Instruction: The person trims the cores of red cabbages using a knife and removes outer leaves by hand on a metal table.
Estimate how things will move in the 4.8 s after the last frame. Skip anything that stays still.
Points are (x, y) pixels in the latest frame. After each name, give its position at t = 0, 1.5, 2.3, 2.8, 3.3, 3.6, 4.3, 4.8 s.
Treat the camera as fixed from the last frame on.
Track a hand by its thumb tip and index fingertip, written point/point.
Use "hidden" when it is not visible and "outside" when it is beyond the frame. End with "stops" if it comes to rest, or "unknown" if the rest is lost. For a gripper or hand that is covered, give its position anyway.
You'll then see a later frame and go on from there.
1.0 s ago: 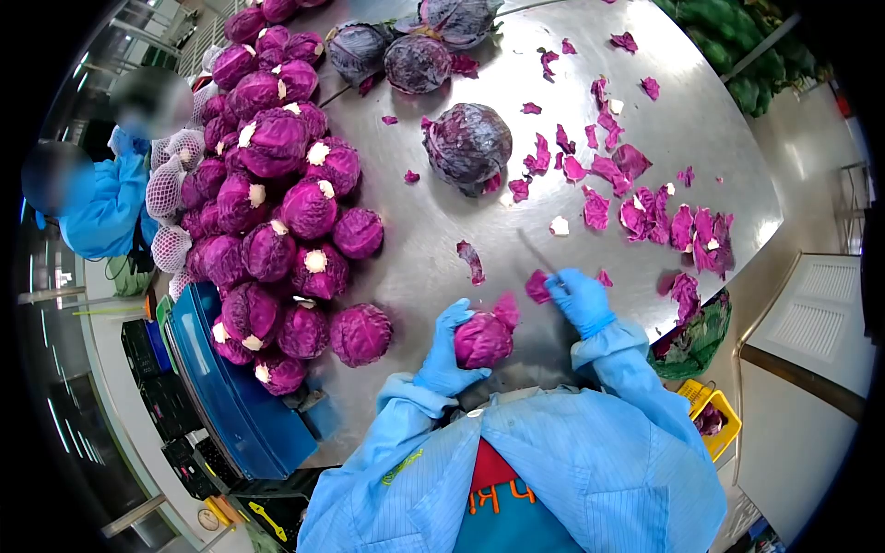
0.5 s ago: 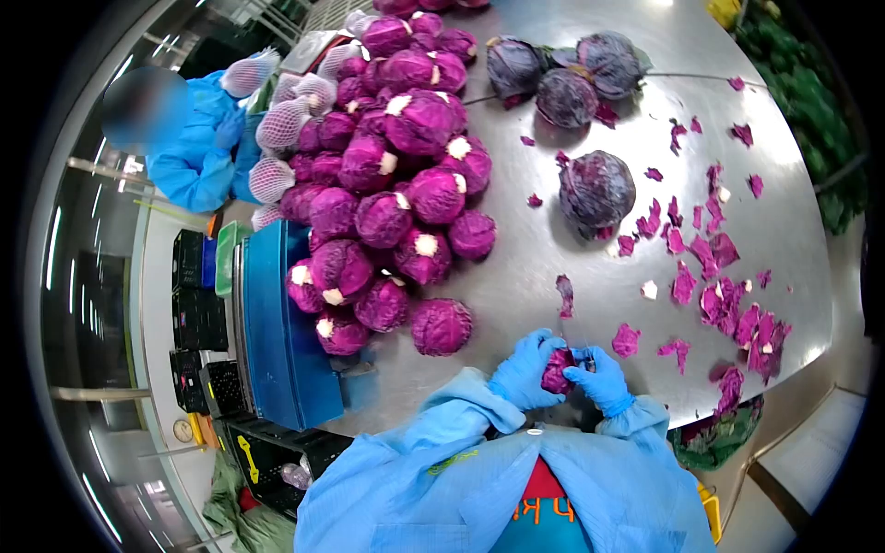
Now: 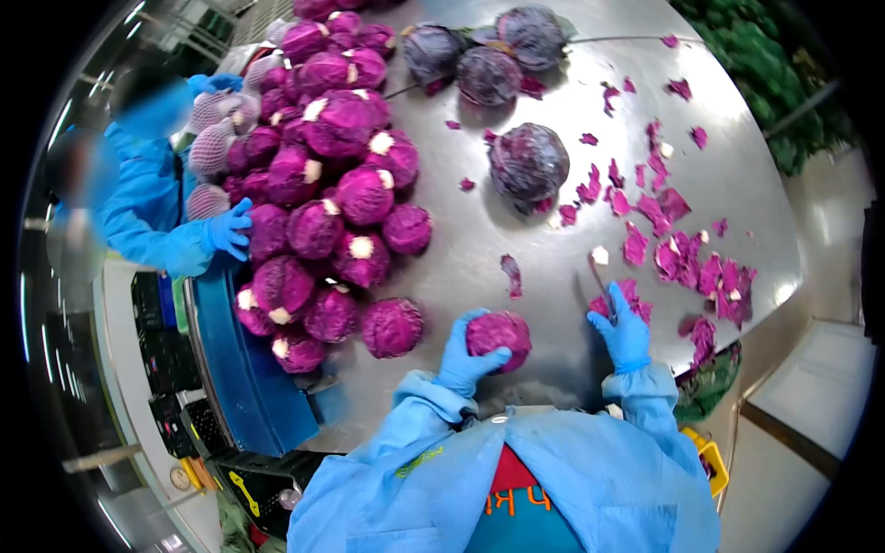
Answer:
small trimmed red cabbage: (498, 340) (526, 388) (524, 396) (522, 392) (522, 356) stops
curved trimming knife: (603, 288) (531, 360) (543, 374) (583, 350) (537, 331) stops
torn purple cabbage leaf: (625, 292) (641, 281) stops
left hand: (509, 354)/(486, 316) (542, 386)/(550, 368) (540, 393)/(551, 376) (526, 383)/(531, 368) (527, 369)/(514, 326) (528, 371)/(517, 333) (535, 358)/(516, 337) (535, 357)/(512, 338)
right hand: (593, 314)/(607, 289) (542, 400)/(545, 371) (546, 403)/(549, 384) (572, 386)/(575, 377) (539, 377)/(536, 324) (543, 378)/(536, 336) (552, 357)/(542, 333) (546, 359)/(538, 330)

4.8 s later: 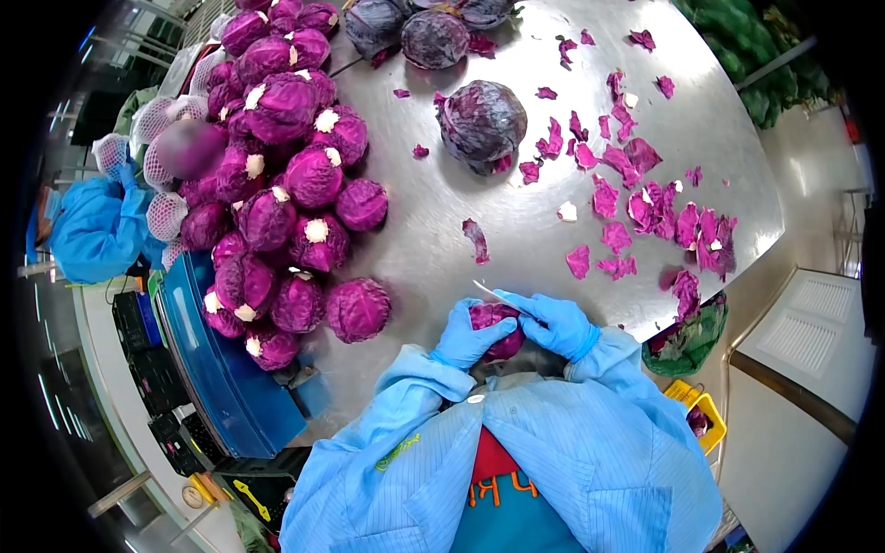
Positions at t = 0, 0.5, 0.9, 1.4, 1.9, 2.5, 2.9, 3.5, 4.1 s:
small trimmed red cabbage: (494, 330) (493, 328) (475, 318) (487, 313) (492, 307) (504, 297) (505, 291) (507, 293) (518, 289)
curved trimming knife: (507, 301) (550, 293) (569, 237) (527, 267) (537, 286) (514, 304) (514, 287) (524, 296) (510, 255)
narrow purple leaf scrap: hidden (542, 308) (570, 264) (605, 205) stops
left hand: (510, 325)/(483, 307) (492, 327)/(476, 297) (436, 302)/(478, 287) (485, 348)/(462, 272) (510, 330)/(474, 281) (522, 321)/(480, 273) (528, 314)/(485, 276) (529, 316)/(485, 276) (532, 307)/(509, 275)
right hand: (520, 325)/(508, 296) (552, 295)/(550, 279) (556, 279)/(561, 245) (510, 287)/(495, 278) (533, 280)/(537, 283) (524, 318)/(534, 323) (523, 294)/(535, 317) (528, 299)/(533, 305) (522, 294)/(523, 280)

